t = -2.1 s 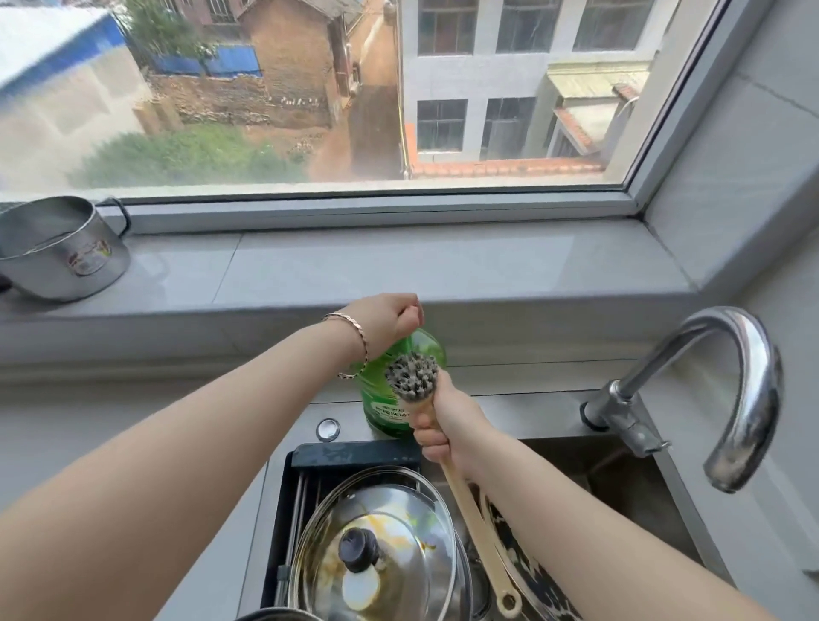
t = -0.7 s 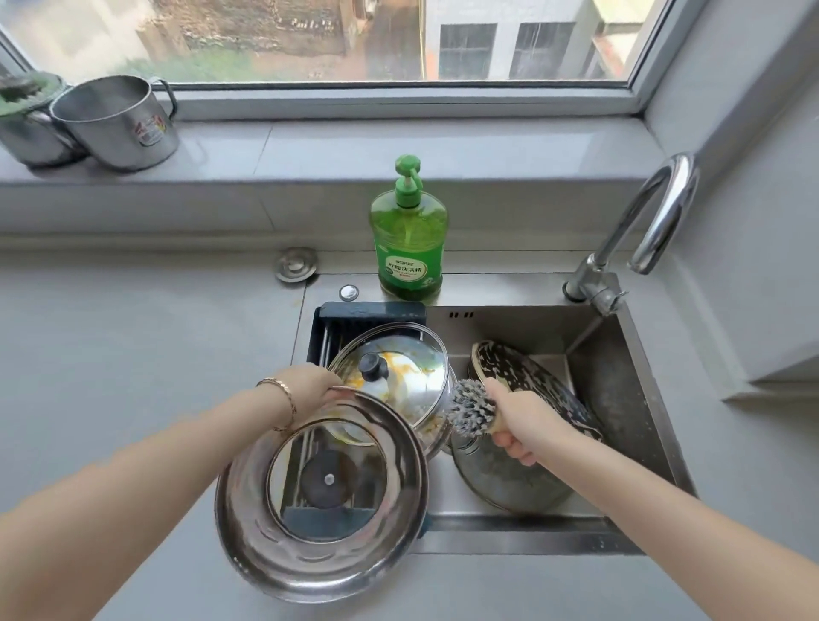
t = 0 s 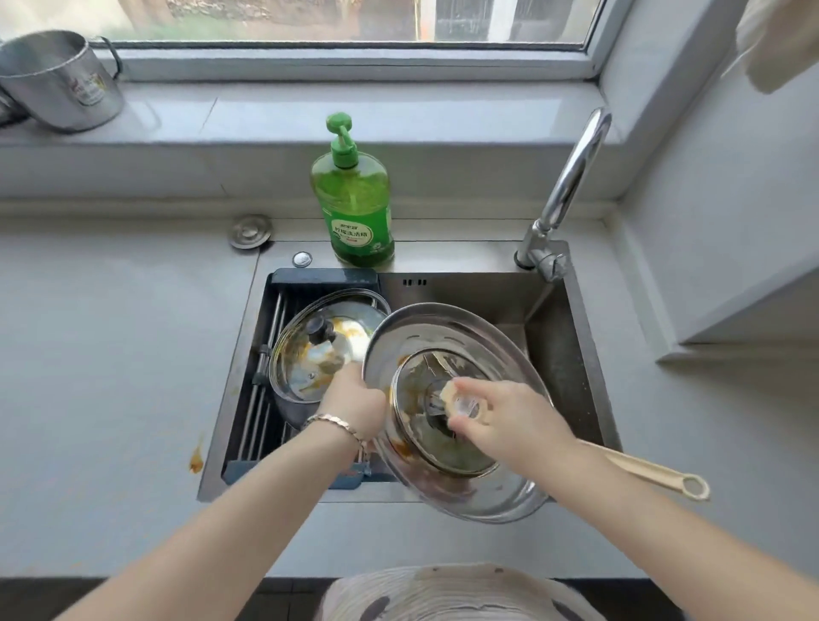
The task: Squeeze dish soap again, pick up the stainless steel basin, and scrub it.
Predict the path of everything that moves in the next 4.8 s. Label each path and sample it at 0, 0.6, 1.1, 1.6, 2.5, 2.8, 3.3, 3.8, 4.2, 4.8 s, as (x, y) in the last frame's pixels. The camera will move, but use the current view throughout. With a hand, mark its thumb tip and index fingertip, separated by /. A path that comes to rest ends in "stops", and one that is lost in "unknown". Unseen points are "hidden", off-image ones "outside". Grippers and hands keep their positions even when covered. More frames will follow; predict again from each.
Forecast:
large stainless steel lid with glass center: (442, 412) (474, 383) (475, 391) (484, 409) (480, 414) (472, 402) (473, 415) (487, 432) (479, 419) (492, 428)
long-handled beige dish brush: (466, 403) (497, 349) (457, 400) (496, 349) (493, 379) (506, 398) (475, 456) (473, 367) (511, 343) (488, 346)
left hand: (368, 402)/(381, 388) (380, 395)/(392, 379) (381, 397)/(394, 392) (390, 405)/(398, 398) (384, 413)/(397, 397) (376, 401)/(384, 392) (381, 401)/(392, 392) (398, 405)/(416, 402) (382, 406)/(396, 400) (397, 404)/(423, 402)
right hand: (446, 405)/(444, 367) (478, 349)/(486, 316) (442, 409)/(442, 366) (474, 348)/(478, 330) (483, 386)/(488, 350) (489, 402)/(496, 365) (455, 469)/(448, 418) (457, 371)/(466, 333) (497, 353)/(509, 312) (468, 351)/(480, 310)

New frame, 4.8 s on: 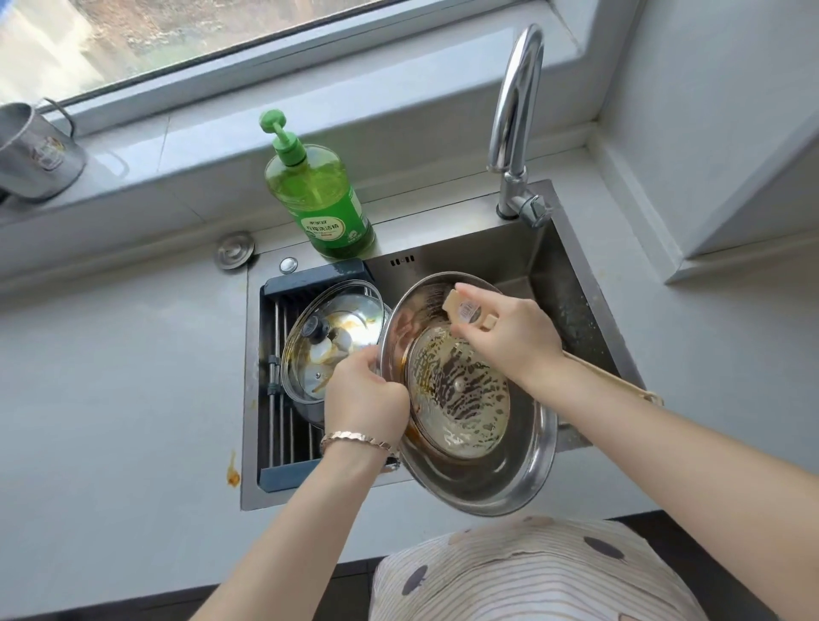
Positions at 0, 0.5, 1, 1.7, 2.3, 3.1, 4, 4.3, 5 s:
large stainless steel lid with glass center: (466, 393) (477, 402) (423, 366) (467, 385) (485, 396) (482, 420) (467, 392) (451, 378) (415, 362)
long-handled beige dish brush: (467, 310) (471, 304) (525, 324) (557, 263) (437, 307) (421, 338) (495, 309) (507, 321) (499, 362)
left hand: (383, 387)/(406, 381) (387, 402)/(401, 389) (347, 398)/(348, 388) (377, 330)/(389, 319) (402, 391)/(413, 295) (409, 403)/(409, 305) (407, 412)/(397, 302) (394, 401)/(379, 293) (346, 316)/(341, 284)
right hand: (447, 319)/(452, 275) (451, 313)/(469, 277) (507, 334)/(536, 305) (519, 318)/(513, 297) (425, 302)/(432, 273) (401, 349)/(401, 327) (474, 304)/(483, 301) (486, 319)/(492, 313) (477, 368)/(481, 334)

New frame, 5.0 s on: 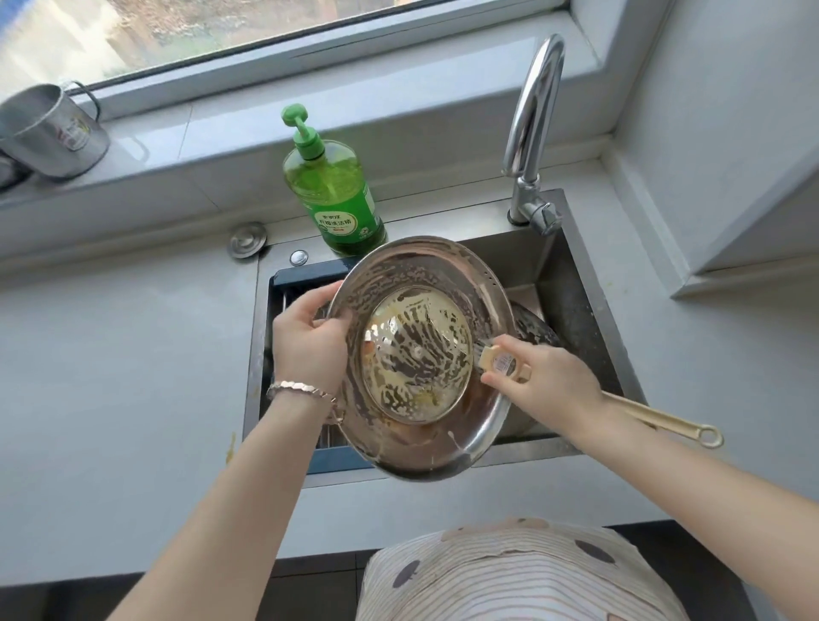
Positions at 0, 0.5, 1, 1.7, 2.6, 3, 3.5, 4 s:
large stainless steel lid with glass center: (420, 357) (417, 327) (428, 318) (407, 294) (403, 317) (431, 346) (458, 377) (422, 315)
long-handled beige dish brush: (502, 364) (468, 406) (497, 367) (439, 378) (512, 343) (511, 278) (432, 291) (519, 322)
left hand: (355, 307)/(353, 277) (345, 281)/(361, 286) (344, 288)/(356, 292) (309, 290)/(319, 293) (316, 318)/(327, 320) (356, 303)/(362, 338) (380, 310)/(391, 321) (337, 315)/(356, 327)
right hand: (480, 368)/(485, 335) (450, 414)/(450, 383) (476, 368)/(484, 354) (420, 379)/(427, 349) (487, 340)/(506, 329) (483, 283)/(497, 256) (421, 313)/(404, 272) (497, 318)/(507, 318)

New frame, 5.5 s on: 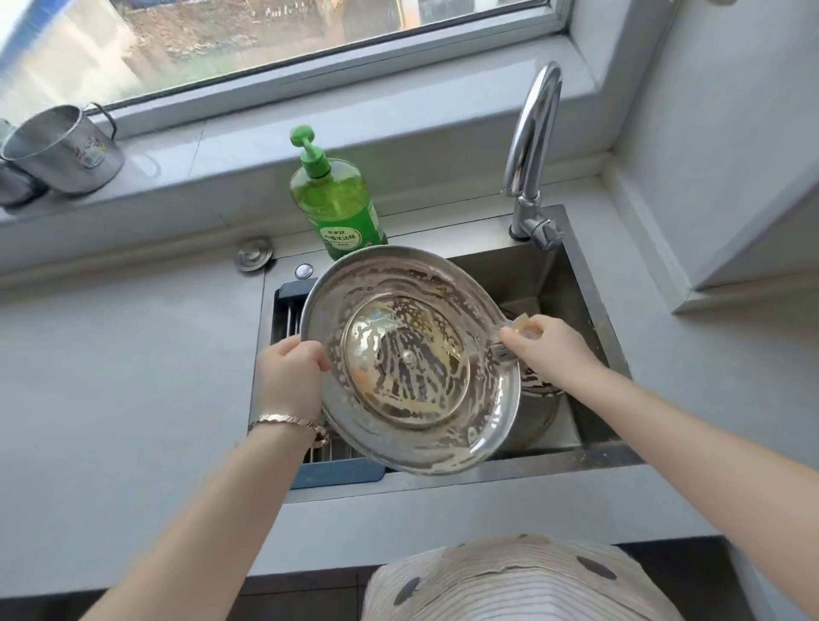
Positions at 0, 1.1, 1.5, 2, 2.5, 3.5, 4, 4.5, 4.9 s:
large stainless steel lid with glass center: (409, 360) (491, 335) (466, 320) (474, 343) (451, 375) (431, 370) (424, 379) (433, 383) (440, 395)
long-handled beige dish brush: (518, 333) (599, 384) (605, 379) (518, 268) (474, 319) (461, 353) (469, 345) (447, 324) (447, 312)
left hand: (320, 363)/(318, 359) (461, 378)/(435, 336) (493, 358)/(490, 375) (489, 364)/(469, 374) (481, 369)/(452, 377) (394, 288)/(407, 339) (375, 294)/(397, 335) (393, 297)/(419, 335) (403, 304)/(430, 339)
right hand: (497, 328)/(509, 338) (578, 353)/(600, 341) (544, 266)/(553, 295) (518, 248)/(528, 271) (453, 313)/(456, 292) (439, 356)/(429, 298) (456, 359)/(475, 288) (473, 340)/(433, 314) (476, 321)/(430, 297)

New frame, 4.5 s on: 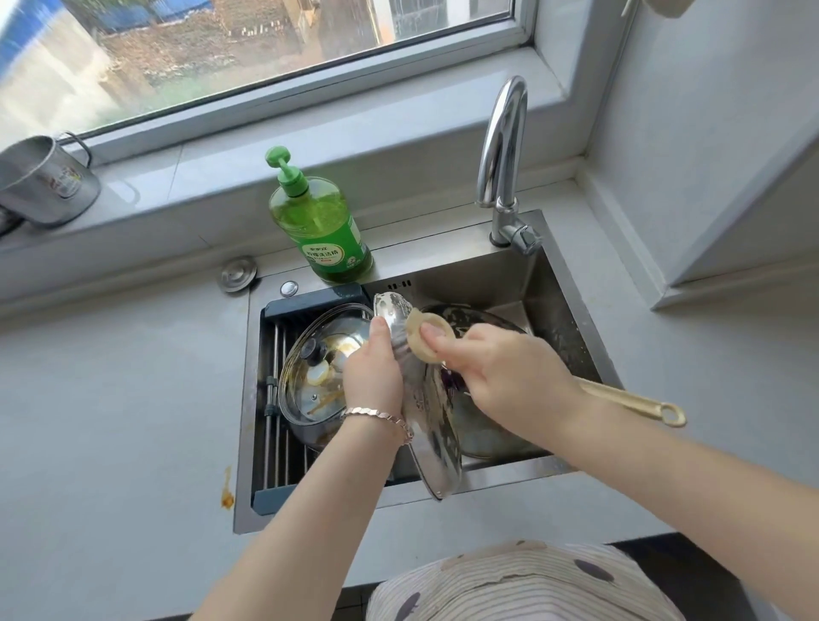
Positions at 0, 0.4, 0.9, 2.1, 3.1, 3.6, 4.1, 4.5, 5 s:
large stainless steel lid with glass center: (420, 396) (426, 408) (414, 399) (360, 338) (400, 358) (406, 381) (407, 389) (398, 382) (402, 388)
long-handled beige dish brush: (429, 337) (429, 325) (422, 388) (424, 358) (453, 354) (449, 344) (489, 346) (459, 350) (458, 352)
left hand: (375, 312)/(403, 349) (385, 319)/(414, 352) (359, 310)/(392, 351) (280, 298)/(313, 317) (339, 291)/(368, 323) (361, 308)/(378, 351) (337, 320)/(368, 350) (349, 316)/(368, 358) (351, 325)/(367, 379)
right hand: (455, 352)/(415, 328) (457, 333)/(410, 311) (453, 415)/(408, 393) (451, 373)/(408, 338) (458, 366)/(443, 338) (457, 352)/(439, 331) (490, 346)/(481, 334) (471, 358)/(451, 333) (476, 366)/(452, 337)

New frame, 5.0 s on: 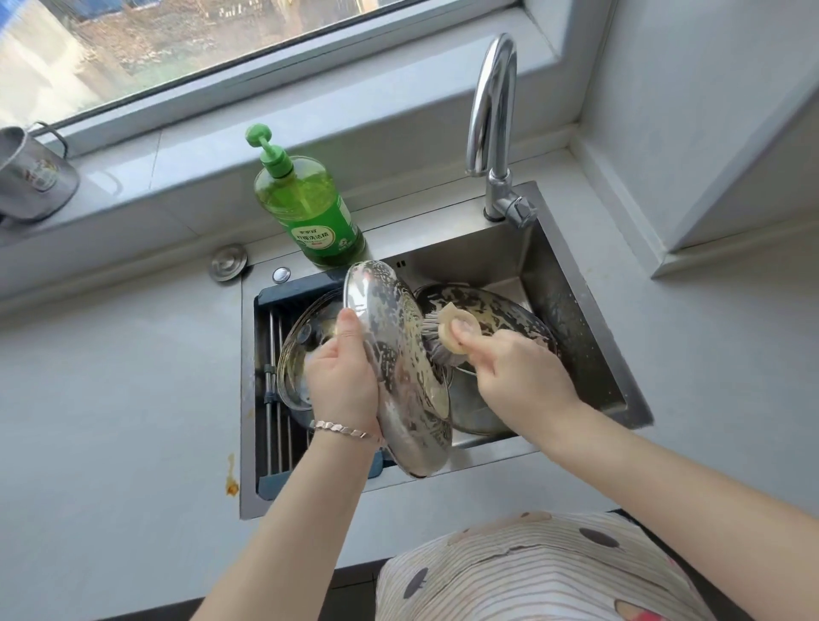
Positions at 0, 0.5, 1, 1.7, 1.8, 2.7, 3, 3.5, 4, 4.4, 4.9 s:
large stainless steel lid with glass center: (398, 368) (379, 361) (373, 337) (432, 367) (438, 345) (381, 337) (389, 356) (397, 363) (369, 340) (369, 342) (384, 351)
long-handled beige dish brush: (454, 329) (443, 358) (481, 366) (516, 388) (516, 378) (429, 327) (426, 326) (398, 332) (444, 369) (450, 352) (439, 339)
left hand: (343, 305)/(361, 360) (304, 304)/(333, 338) (285, 262)/(310, 303) (390, 295)/(415, 312) (431, 338)/(429, 335) (374, 309)/(367, 313) (378, 317)/(375, 321) (333, 303)/(372, 317) (310, 294)/(342, 309) (299, 301)/(325, 316) (308, 299)/(344, 308)
right hand: (473, 342)/(447, 313) (456, 373)/(435, 341) (482, 372)/(464, 346) (455, 322)/(474, 334) (466, 310)/(485, 324) (432, 319)/(421, 293) (417, 327)/(408, 294) (403, 347)/(394, 319) (450, 392)/(433, 373) (459, 365)/(448, 344) (444, 350)/(436, 337)

